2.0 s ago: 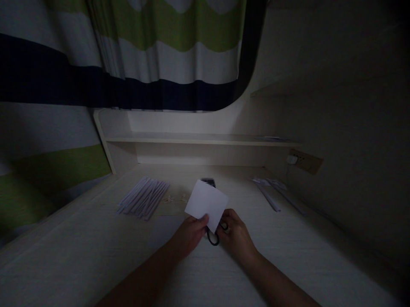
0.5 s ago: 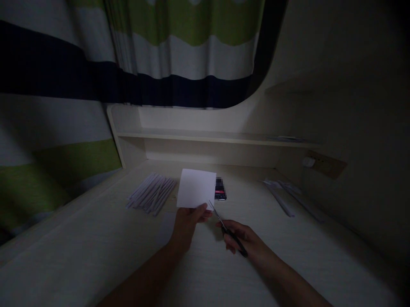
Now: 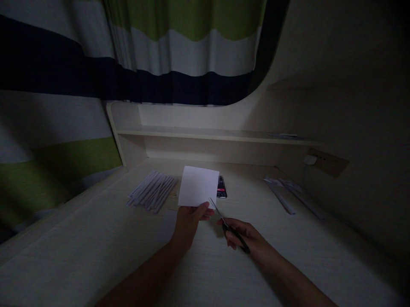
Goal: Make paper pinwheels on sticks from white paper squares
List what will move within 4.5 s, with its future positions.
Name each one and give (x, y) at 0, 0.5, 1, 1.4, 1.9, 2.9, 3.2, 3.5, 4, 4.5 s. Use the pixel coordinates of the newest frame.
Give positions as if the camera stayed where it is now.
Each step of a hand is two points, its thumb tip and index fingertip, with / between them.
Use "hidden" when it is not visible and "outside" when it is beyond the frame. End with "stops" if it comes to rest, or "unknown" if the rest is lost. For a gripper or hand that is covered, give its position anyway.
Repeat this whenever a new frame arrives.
white paper square: (199, 187) (199, 186) (199, 187) (199, 187) (200, 187) (205, 191) stops
left hand: (210, 203)/(210, 204) (211, 203)/(212, 207) (210, 203)/(211, 206) (210, 203)/(211, 206) (210, 203)/(213, 207) (215, 206)/(217, 210) stops

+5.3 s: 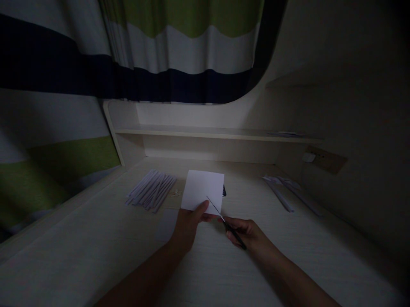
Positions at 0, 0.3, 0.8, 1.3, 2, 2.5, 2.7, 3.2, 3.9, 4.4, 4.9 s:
white paper square: (203, 192) (206, 194) (206, 195) (192, 186) (199, 189) (209, 198) (210, 199) (211, 199) (188, 188) (224, 226) (225, 204)
black-handled scissors: (225, 223) (225, 223) (225, 224) (232, 215) (228, 225) (228, 224) (228, 224) (228, 224) (229, 222) (249, 205) (252, 203)
left hand: (208, 203)/(207, 199) (211, 205)/(211, 202) (212, 205)/(211, 201) (199, 196)/(196, 193) (204, 199)/(203, 197) (213, 207)/(213, 210) (214, 208)/(215, 213) (215, 209)/(216, 214) (192, 195)/(190, 192) (216, 235)/(224, 217) (200, 193)/(212, 199)
right hand: (224, 235)/(216, 222) (223, 234)/(213, 221) (223, 232)/(213, 221) (232, 222)/(225, 213) (232, 233)/(221, 230) (227, 232)/(219, 230) (227, 231)/(220, 232) (226, 231)/(217, 228) (230, 230)/(223, 220) (241, 218)/(242, 203) (240, 213)/(245, 202)

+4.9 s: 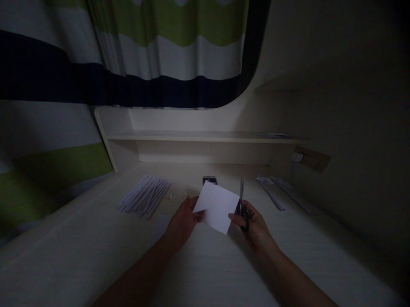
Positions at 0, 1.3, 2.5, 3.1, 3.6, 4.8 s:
white paper square: (217, 206) (188, 187) (184, 188) (190, 190) stops
black-handled scissors: (242, 205) (215, 227) stops
left hand: (191, 197)/(203, 202) (199, 204)/(201, 209) (197, 204)/(201, 208) (202, 207)/(206, 212) (203, 207)/(207, 214) (203, 207)/(209, 214)
right hand: (230, 215)/(235, 203) (215, 235)/(208, 229) stops

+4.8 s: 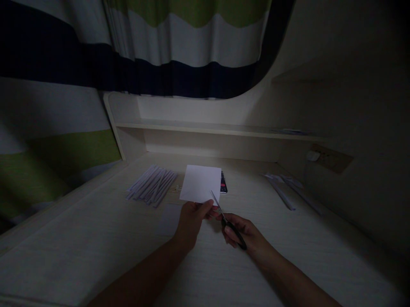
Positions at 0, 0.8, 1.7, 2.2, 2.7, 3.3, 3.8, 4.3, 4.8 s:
white paper square: (201, 185) (203, 185) (202, 187) (202, 187) (202, 186) (196, 182) (223, 207) (224, 211) (230, 198)
black-handled scissors: (225, 220) (225, 219) (225, 219) (225, 220) (226, 220) (221, 229) (258, 197) (250, 205) (257, 203)
left hand: (213, 200)/(218, 208) (216, 202)/(220, 210) (206, 197)/(206, 200) (206, 197)/(206, 200) (206, 196)/(206, 200) (199, 193)/(199, 196) (216, 214)/(216, 213) (216, 210)/(216, 215) (220, 209)/(221, 204)
right hand: (224, 228)/(215, 219) (224, 227)/(214, 218) (224, 230)/(218, 220) (225, 230)/(219, 220) (224, 231)/(218, 221) (219, 240)/(214, 228) (257, 198)/(250, 195) (239, 216)/(242, 202) (244, 208)/(250, 197)

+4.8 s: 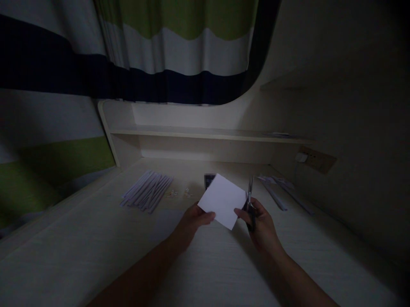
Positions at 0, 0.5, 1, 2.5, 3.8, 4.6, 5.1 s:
white paper square: (223, 201) (201, 191) (194, 189) stops
black-handled scissors: (249, 205) (233, 210) (220, 225) stops
left hand: (213, 212)/(215, 207) (208, 206)/(209, 209) (203, 200)/(205, 205) (206, 202)/(208, 204) (206, 203)/(208, 207) (198, 199)/(196, 195) (197, 199)/(193, 192)
right hand: (236, 210)/(242, 199) (227, 216)/(225, 207) (220, 232)/(212, 226) (221, 231)/(212, 225) (219, 234)/(213, 223) stops

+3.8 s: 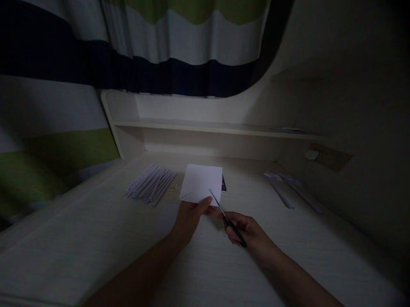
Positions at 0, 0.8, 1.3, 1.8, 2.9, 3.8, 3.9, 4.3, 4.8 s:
white paper square: (202, 184) (199, 186) (200, 185) (213, 197) (230, 196) (200, 179) (201, 180) (203, 181) (204, 181)
black-handled scissors: (226, 218) (226, 220) (226, 220) (246, 200) (258, 201) (227, 222) stops
left hand: (212, 198)/(213, 202) (204, 194)/(201, 190) (203, 193)/(198, 187) (213, 203)/(212, 196) (226, 216)/(227, 210) (209, 195)/(209, 201) (210, 196)/(210, 202) (211, 198)/(213, 203) (212, 198)/(214, 204)
right hand: (224, 230)/(218, 218) (224, 230)/(219, 222) (222, 232)/(218, 221) (243, 201)/(239, 198) (244, 206)/(250, 196) (222, 228)/(217, 223) stops

